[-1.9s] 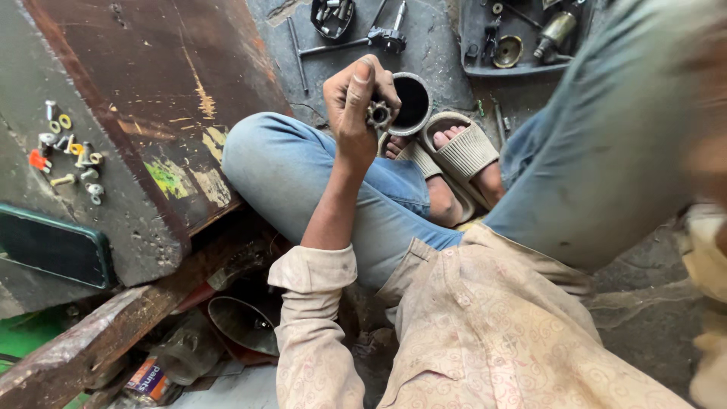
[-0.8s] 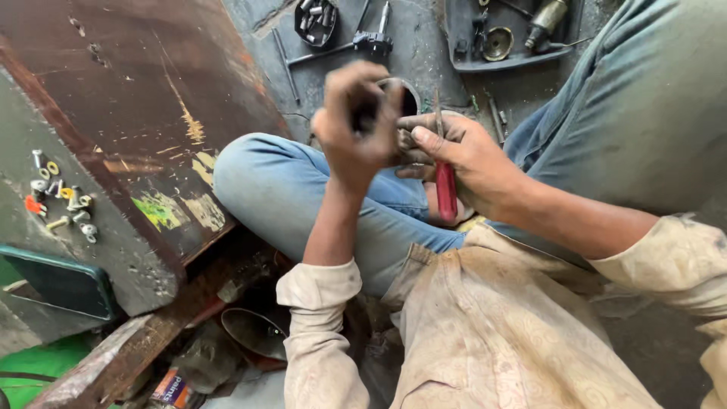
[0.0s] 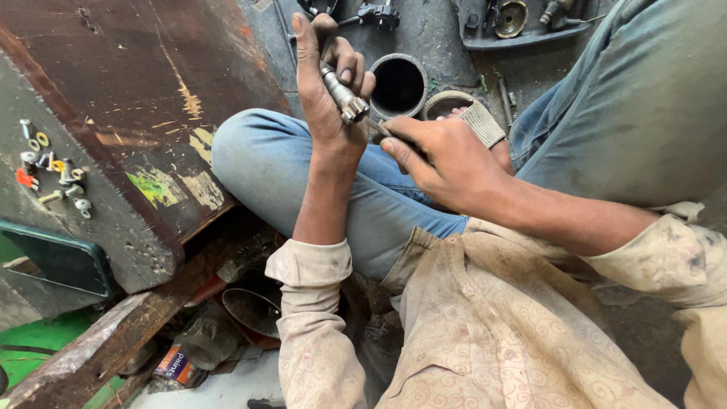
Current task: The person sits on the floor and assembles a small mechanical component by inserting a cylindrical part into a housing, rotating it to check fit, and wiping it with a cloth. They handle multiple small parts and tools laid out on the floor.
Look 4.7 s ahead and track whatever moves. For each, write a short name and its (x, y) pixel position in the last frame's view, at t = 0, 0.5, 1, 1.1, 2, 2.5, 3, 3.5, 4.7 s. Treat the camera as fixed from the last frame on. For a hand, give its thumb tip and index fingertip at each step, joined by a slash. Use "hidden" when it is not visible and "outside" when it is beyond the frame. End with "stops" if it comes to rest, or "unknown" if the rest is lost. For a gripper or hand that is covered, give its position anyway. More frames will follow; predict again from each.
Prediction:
metal pinion gear shaft: (343, 94) (357, 103) (349, 103) (348, 102) (384, 110) (388, 118) (389, 151) (392, 155) (399, 154)
red-handled hand tool: (384, 131) (388, 125) (391, 134) (390, 135) (435, 91) (448, 123) (475, 82) (484, 83) (508, 115)
small metal bushing: hidden hidden (379, 125) (381, 129) (444, 98) (438, 117) (425, 91) (433, 103) (445, 106)
left hand: (294, 29)/(331, 27) (303, 32)/(355, 38) (297, 28)/(346, 45) (293, 29)/(343, 44) (443, 112)/(441, 72) (432, 124)/(435, 102) (412, 103)/(422, 82) (419, 120)/(431, 91) (425, 107)/(451, 101)
right hand: (386, 144)/(392, 144) (384, 136)/(396, 132) (387, 145)/(408, 144) (386, 147)/(406, 144) (446, 109)/(437, 92) (457, 132)/(437, 131) (475, 98)/(459, 86) (477, 101)/(467, 87) (459, 123)/(467, 83)

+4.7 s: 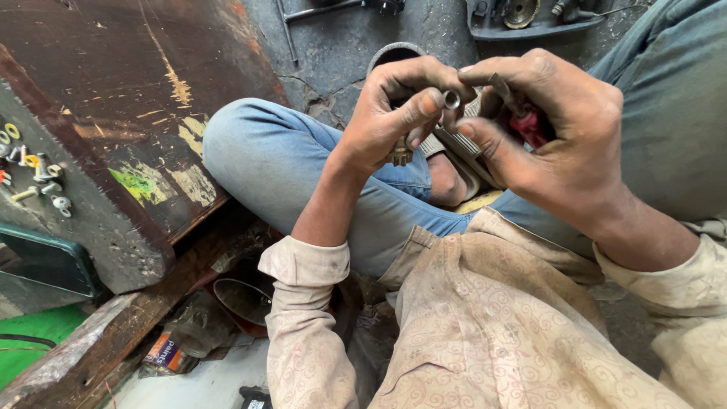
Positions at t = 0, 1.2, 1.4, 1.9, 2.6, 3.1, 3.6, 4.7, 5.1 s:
metal pinion gear shaft: (401, 150) (387, 108) (413, 115) (413, 97) (407, 65) (430, 53) (422, 56) (369, 49) (371, 36)
red-handled hand tool: (519, 114) (489, 149) (470, 149) (485, 139) (486, 134) (504, 131) (506, 131) (500, 131) (491, 131)
small metal bushing: (451, 100) (437, 131) (431, 133) (441, 119) (444, 118) (454, 105) (455, 105) (449, 107) (446, 111)
left hand: (431, 102)/(456, 95) (343, 36)/(400, 31) (371, 61)/(416, 57) (384, 61)/(408, 57) (401, 59)/(386, 22) (400, 43)/(422, 30) (392, 40)/(423, 22) (340, 39)/(373, 45) (343, 32)/(374, 28)
right hand: (466, 120)/(477, 79) (440, 145)/(443, 115) (438, 147)/(435, 109) (440, 135)/(448, 102) (445, 130)/(453, 98) (453, 119)/(467, 90) (454, 119)/(470, 88) (442, 119)/(464, 92) (441, 120)/(457, 94)

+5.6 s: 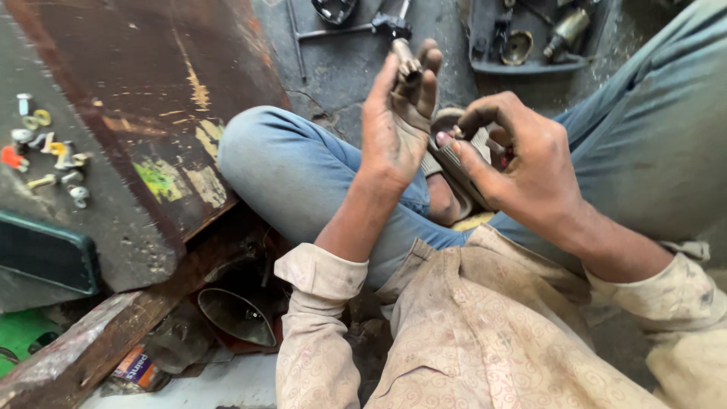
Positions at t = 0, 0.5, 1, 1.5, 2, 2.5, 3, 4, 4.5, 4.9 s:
metal pinion gear shaft: (406, 61) (441, 60) (459, 66) (463, 69) (460, 71) (465, 70) (468, 66) (470, 65) (442, 71) (435, 84)
red-handled hand tool: (504, 152) (502, 134) (513, 123) (512, 116) (512, 118) hidden hidden hidden hidden hidden
small metal bushing: (457, 132) (462, 118) (475, 103) (473, 94) (475, 86) (487, 76) (481, 80) (487, 76) (476, 79) (447, 100)
left hand: (389, 56)/(413, 45) (422, 58)/(427, 42) (441, 57)/(445, 41) (440, 57)/(446, 52) (437, 55)/(440, 58) (430, 49)/(438, 61) (436, 51)/(448, 50) (435, 54)/(441, 58) (426, 46)/(446, 35) (420, 52)/(445, 48)
right hand: (455, 144)/(470, 118) (462, 130)/(473, 104) (473, 115)/(486, 91) (473, 107)/(485, 83) (471, 106)/(486, 79) (483, 94)/(498, 69) (479, 95)/(497, 69) (484, 94)/(500, 69) (477, 91)/(492, 67) (467, 104)/(479, 81)

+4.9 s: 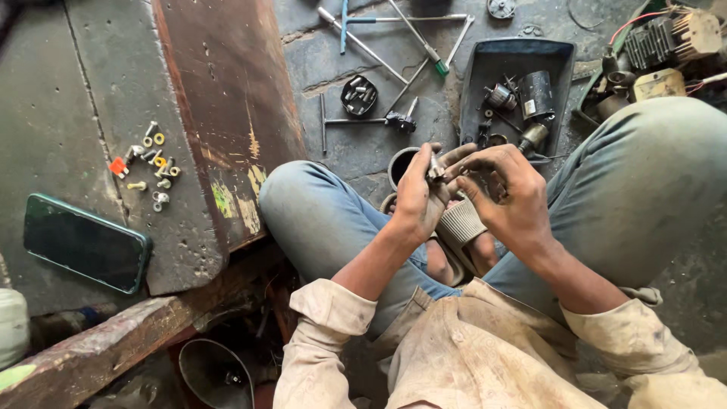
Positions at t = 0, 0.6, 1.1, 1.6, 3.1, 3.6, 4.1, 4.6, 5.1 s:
metal pinion gear shaft: (435, 168) (444, 170) (438, 168) (431, 165) (451, 175) (445, 175) (446, 170) (484, 101) (471, 114)
red-handled hand tool: hidden hidden hidden (469, 215) (488, 199) (472, 217) (482, 193) (725, 211) (588, 176)
left hand: (425, 144)/(443, 144) (429, 152)/(455, 162) (419, 145)/(448, 155) (414, 144)/(442, 155) (436, 153)/(451, 164) (429, 153)/(457, 160) (427, 148)/(446, 154) (500, 91)/(491, 79) (487, 102)/(475, 96)
right hand: (462, 181)/(470, 164) (457, 186)/(458, 167) (455, 189)/(455, 167) (455, 199)/(447, 166) (460, 184)/(465, 175) (454, 193)/(457, 181) (462, 178)/(472, 169) (679, 187)/(683, 185) (533, 165)/(535, 162)

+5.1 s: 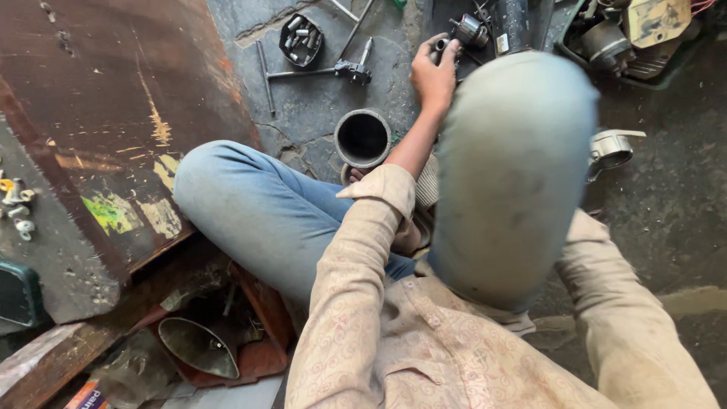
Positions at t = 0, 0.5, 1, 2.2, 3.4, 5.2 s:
metal pinion gear shaft: (440, 48) (436, 68) (435, 62) (452, 70) outside (395, 38)
red-handled hand tool: (567, 121) (461, 95) (499, 94) (476, 106) hidden hidden
dark cloth rag: hidden (558, 206) (558, 206) (558, 206) hidden (471, 38)
left hand: (457, 31)/(444, 25) (453, 47)/(444, 36) (449, 49)/(444, 37) (456, 49)/(455, 39) outside (422, 23)/outside
right hand: (509, 108)/(513, 103) (473, 83)/(476, 78) (486, 92)/(496, 86) (474, 109)/(483, 103) outside (514, 17)/outside

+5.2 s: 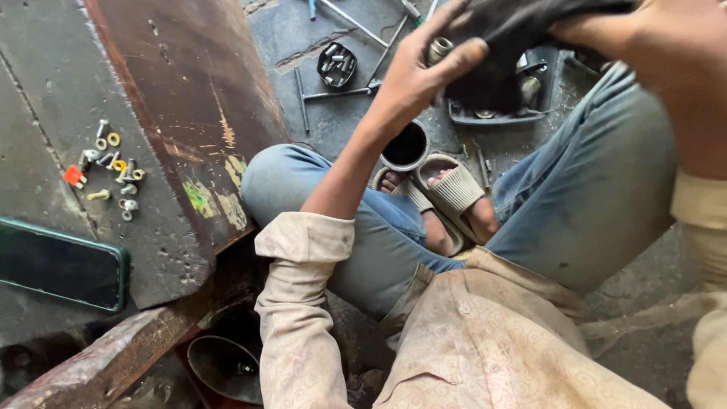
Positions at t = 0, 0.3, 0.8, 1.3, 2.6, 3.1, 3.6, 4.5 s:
metal pinion gear shaft: (440, 50) (417, 37) (414, 50) (409, 44) (514, 85) (507, 91) (516, 113) (517, 81)
dark cloth rag: (517, 40) (491, 48) (572, 61) (523, 100) (584, 92) (569, 105) (570, 122) (581, 85)
left hand: (468, 34)/(471, 16) (456, 21)/(462, 22) (458, 48)/(461, 31) (443, 30)/(449, 19) (499, 109)/(487, 41) (505, 110)/(498, 55) (516, 127)/(513, 73) (502, 117)/(490, 65)
right hand: (552, 22)/outside (542, 47)/(535, 15) (541, 85)/(549, 9) (450, 133)/(436, 94) (561, 109)/(551, 83) (504, 99)/(507, 50) (545, 149)/(538, 126) (574, 56)/(503, 33)

